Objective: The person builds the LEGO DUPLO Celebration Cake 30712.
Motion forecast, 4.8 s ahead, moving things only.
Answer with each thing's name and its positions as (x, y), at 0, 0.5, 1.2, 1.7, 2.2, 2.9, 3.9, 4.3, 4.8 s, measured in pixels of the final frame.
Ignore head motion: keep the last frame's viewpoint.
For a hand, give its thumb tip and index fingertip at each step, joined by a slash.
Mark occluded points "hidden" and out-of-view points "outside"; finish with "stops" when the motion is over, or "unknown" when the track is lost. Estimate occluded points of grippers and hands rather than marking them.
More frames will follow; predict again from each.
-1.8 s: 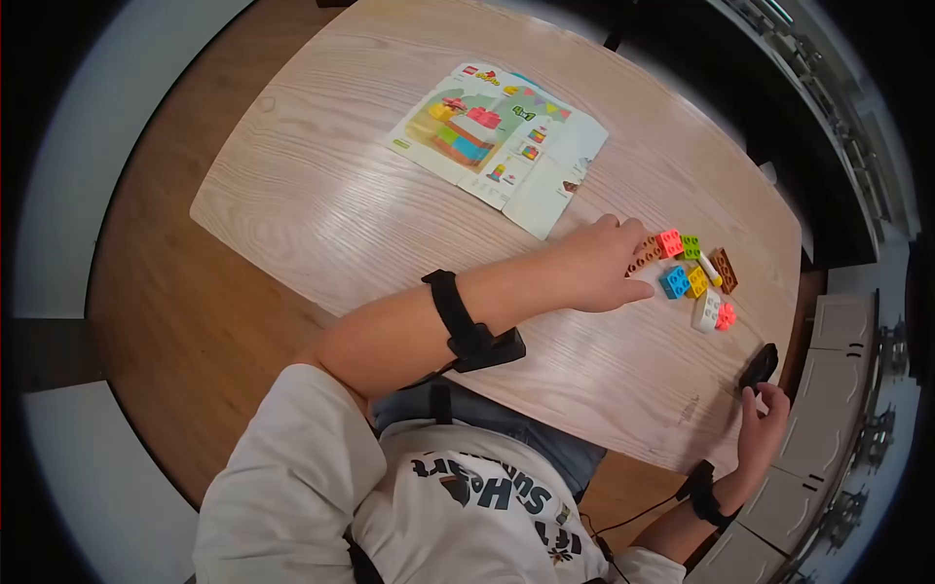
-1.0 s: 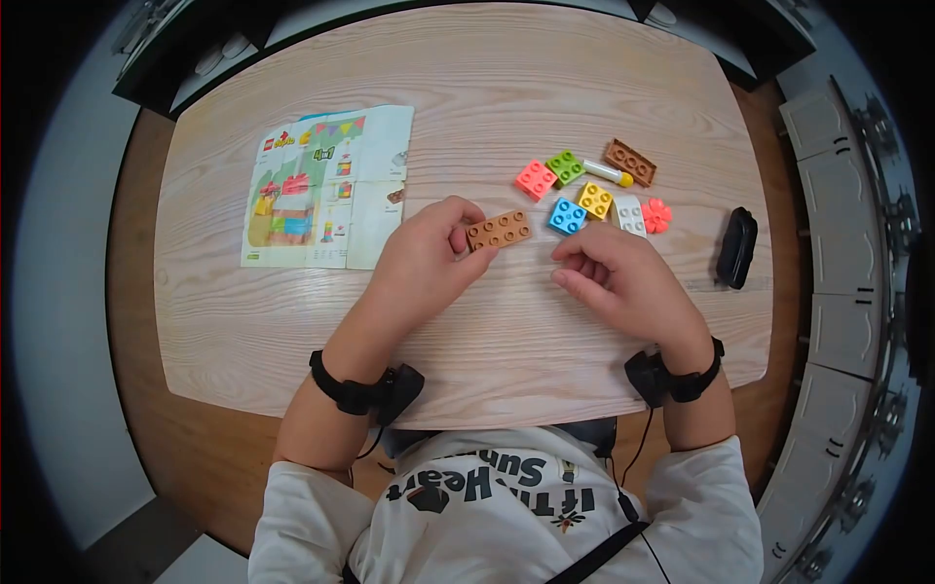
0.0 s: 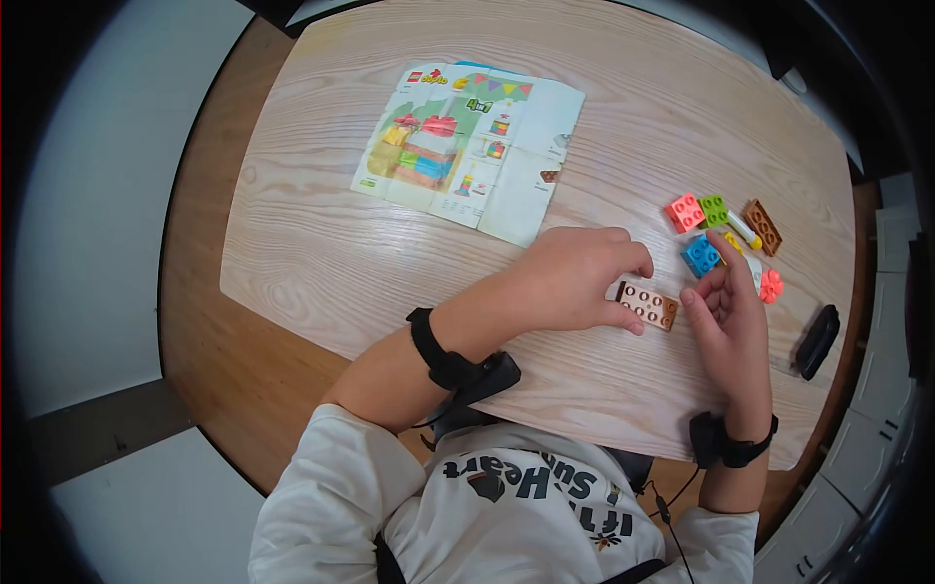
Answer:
light brown 2x4 DUPLO plate: (647, 305) (651, 298) (651, 301) (647, 298) (650, 293) (646, 290) (645, 293) (643, 296) (665, 314)
blue 2x2 DUPLO brick: (701, 255) (687, 255) (686, 255) (681, 273) (692, 297) (670, 299) (663, 302) (671, 309) (672, 312)
left hand: (636, 323)/(639, 277) (638, 319)/(640, 277) (629, 318)/(638, 273) (625, 312)/(635, 273) (629, 305)/(645, 269) (628, 304)/(641, 267) (628, 306)/(637, 269) (631, 308)/(633, 271) (714, 236)/(718, 183)
right hand: (685, 293)/(703, 240) (692, 296)/(706, 240) (680, 310)/(681, 270) (675, 294)/(680, 261) (686, 317)/(696, 273) (680, 321)/(672, 280) (661, 327)/(682, 302) (667, 333)/(693, 306) (668, 337)/(689, 308)

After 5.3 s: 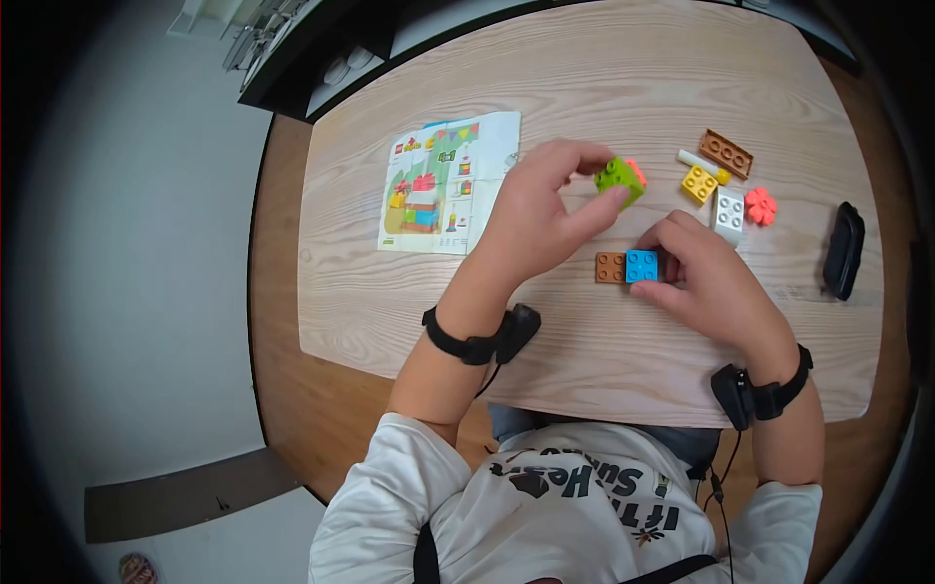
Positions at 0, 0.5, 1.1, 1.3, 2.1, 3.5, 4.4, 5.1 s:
lime green 2x2 DUPLO brick: (618, 181) (586, 244) (593, 240) (597, 245) (599, 251) (609, 259) stops
left hand: (622, 201)/(611, 165) (580, 263)/(585, 228) (583, 249)/(596, 214) (581, 252)/(598, 228) (592, 272)/(604, 237) (596, 282)/(605, 243) (592, 277)/(605, 243) (601, 286)/(605, 254)
right hand: (644, 293)/(649, 258) (640, 275)/(640, 238) (639, 278)/(639, 240) (640, 278)/(639, 242) (641, 279)/(635, 244) (642, 280)/(638, 244) (644, 269)/(631, 245) (642, 272)/(633, 246)

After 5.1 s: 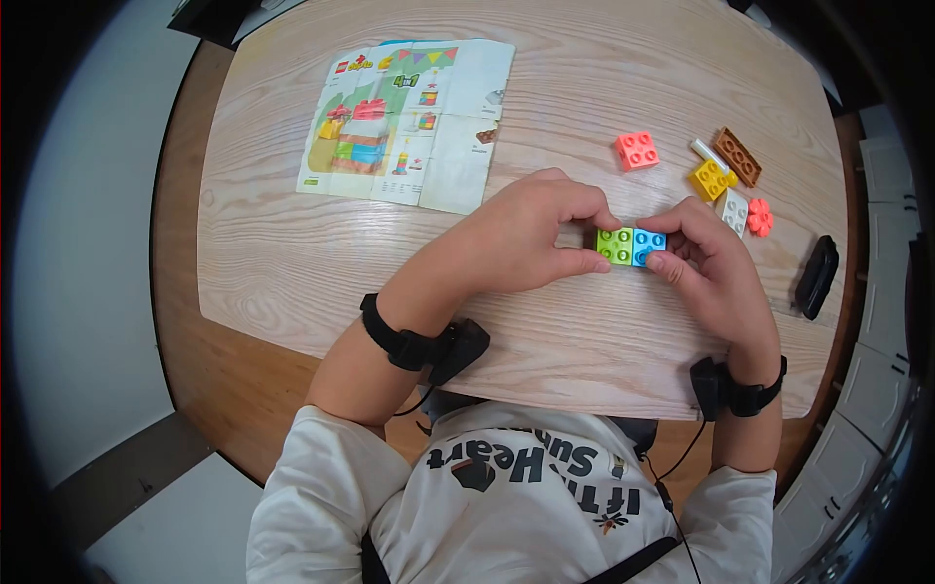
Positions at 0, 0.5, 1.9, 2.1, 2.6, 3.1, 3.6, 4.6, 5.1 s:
blue 2x2 DUPLO brick: (649, 248) (646, 250) (642, 233) (646, 241) (642, 231) (635, 250) (642, 218) hidden hidden
lime green 2x2 DUPLO brick: (615, 245) (611, 243) (605, 238) (611, 237) (609, 229) (608, 233) (605, 224) (590, 238) (586, 227)
light brown 2x4 DUPLO plate: (736, 156) (736, 156) (644, 248) (641, 262) (630, 270) (653, 241) (641, 243) (627, 237) (625, 233)
left hand: (597, 270)/(606, 233) (590, 263)/(611, 225) (589, 262)/(608, 222) (589, 262)/(610, 220) (591, 258)/(610, 214) (595, 259)/(610, 218) (594, 259)/(609, 215) (588, 268)/(605, 216) (601, 262)/(613, 213)
right hand: (647, 262)/(641, 232) (686, 223)/(689, 204) (663, 267)/(656, 240) (658, 286)/(647, 269) (644, 301)/(630, 275) (660, 265)/(655, 224) (642, 265)/(646, 216) (624, 266)/(619, 209) (643, 260)/(641, 213)

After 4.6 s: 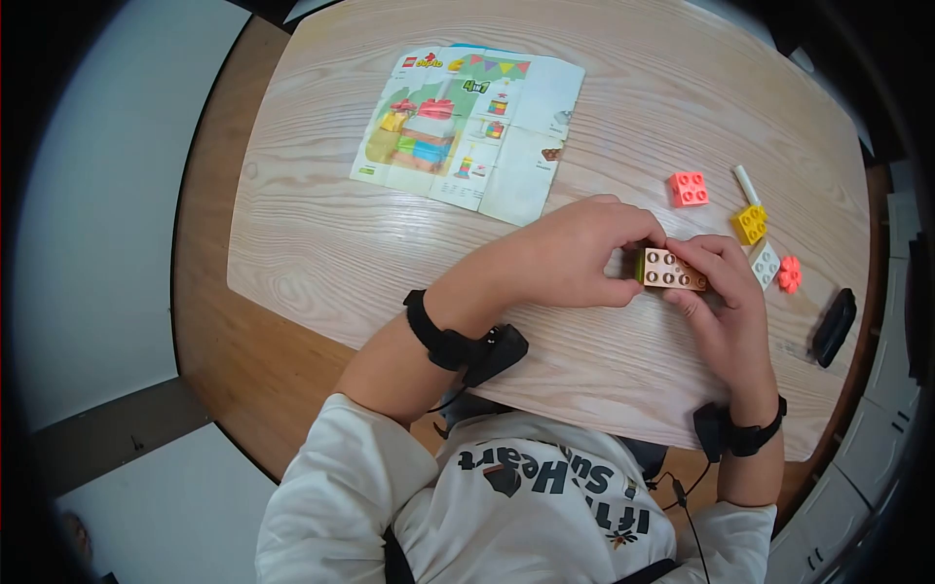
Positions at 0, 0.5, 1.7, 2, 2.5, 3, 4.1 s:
light brown 2x4 DUPLO plate: (673, 270) (673, 266) (669, 270) (671, 271) (659, 264) (646, 258) hidden
white curved DUPLO brick: (764, 264) (764, 264) (736, 276) (727, 284) (748, 251) (683, 273) (673, 271)
right hand: (667, 298)/(671, 243) (685, 294)/(690, 250) (751, 293)/(747, 252) (749, 298)/(734, 257) (744, 288)/(763, 248) (690, 314)/(701, 262) (678, 310)/(686, 256)

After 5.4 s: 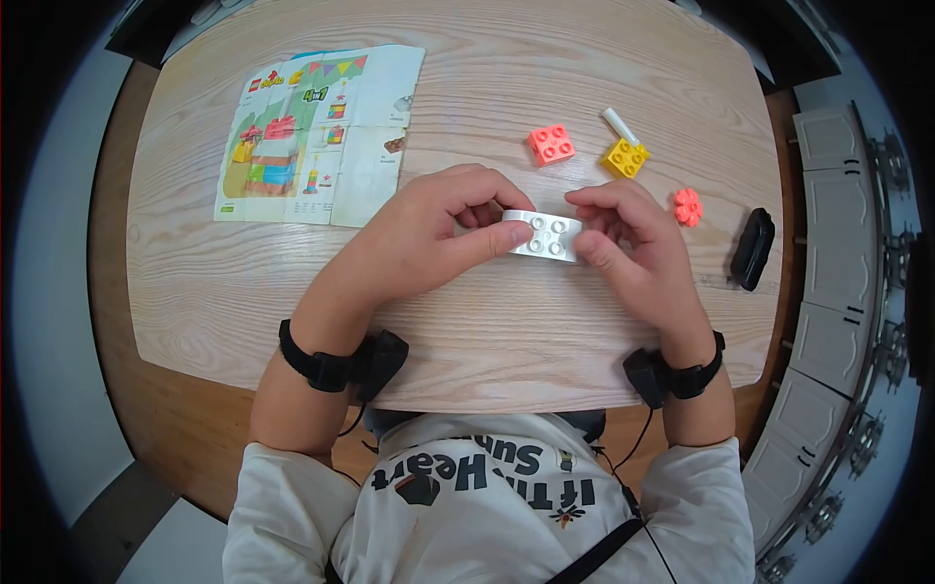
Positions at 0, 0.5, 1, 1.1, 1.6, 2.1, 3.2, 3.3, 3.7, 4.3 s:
coral pink 2x2 DUPLO brick: (551, 145) (551, 145) (551, 145) (551, 145) (551, 145) (551, 145) (562, 170) (567, 175) (590, 182) (568, 225)
right hand: (570, 240)/(571, 202) (562, 244)/(567, 205) (599, 207)/(614, 157) (598, 211)/(608, 160) (610, 195)/(622, 151) (597, 204)/(606, 161) (588, 215)/(574, 175) (588, 212)/(577, 168) (594, 213)/(600, 166) (569, 264)/(567, 203)

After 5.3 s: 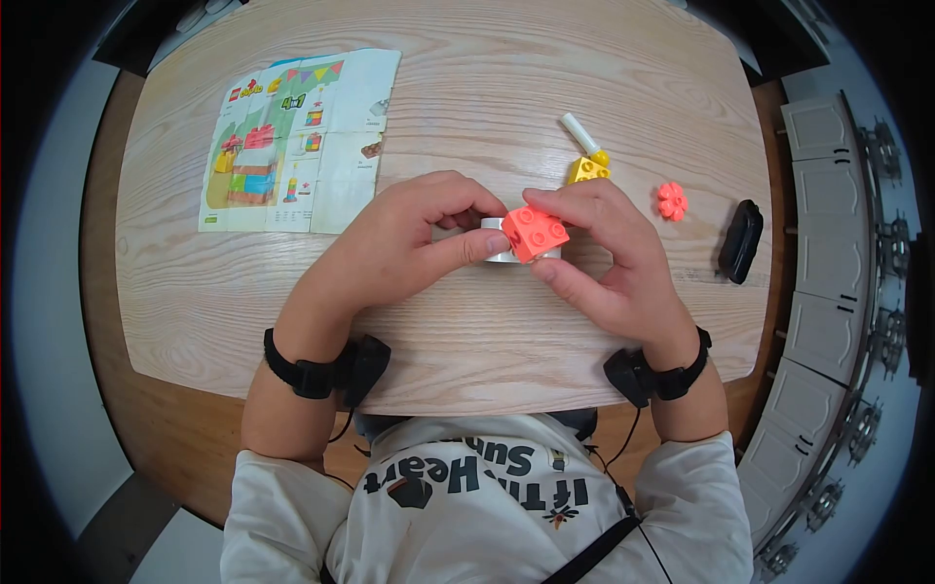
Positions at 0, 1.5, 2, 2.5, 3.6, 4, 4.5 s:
white curved DUPLO brick: (504, 248) (517, 264) (505, 256) (500, 253) (500, 252) (500, 252) (509, 258)
coral pink 2x2 DUPLO brick: (535, 234) (543, 232) (539, 243) (536, 255) (538, 255) (538, 256) (540, 239)
left hand: (493, 246)/(498, 222) (493, 294)/(509, 231) stops
right hand: (537, 269)/(533, 201) (534, 264)/(522, 198) (524, 293)/(540, 225) (530, 298)/(545, 244) (527, 302)/(550, 239) (527, 307)/(549, 245) (534, 285)/(552, 228)

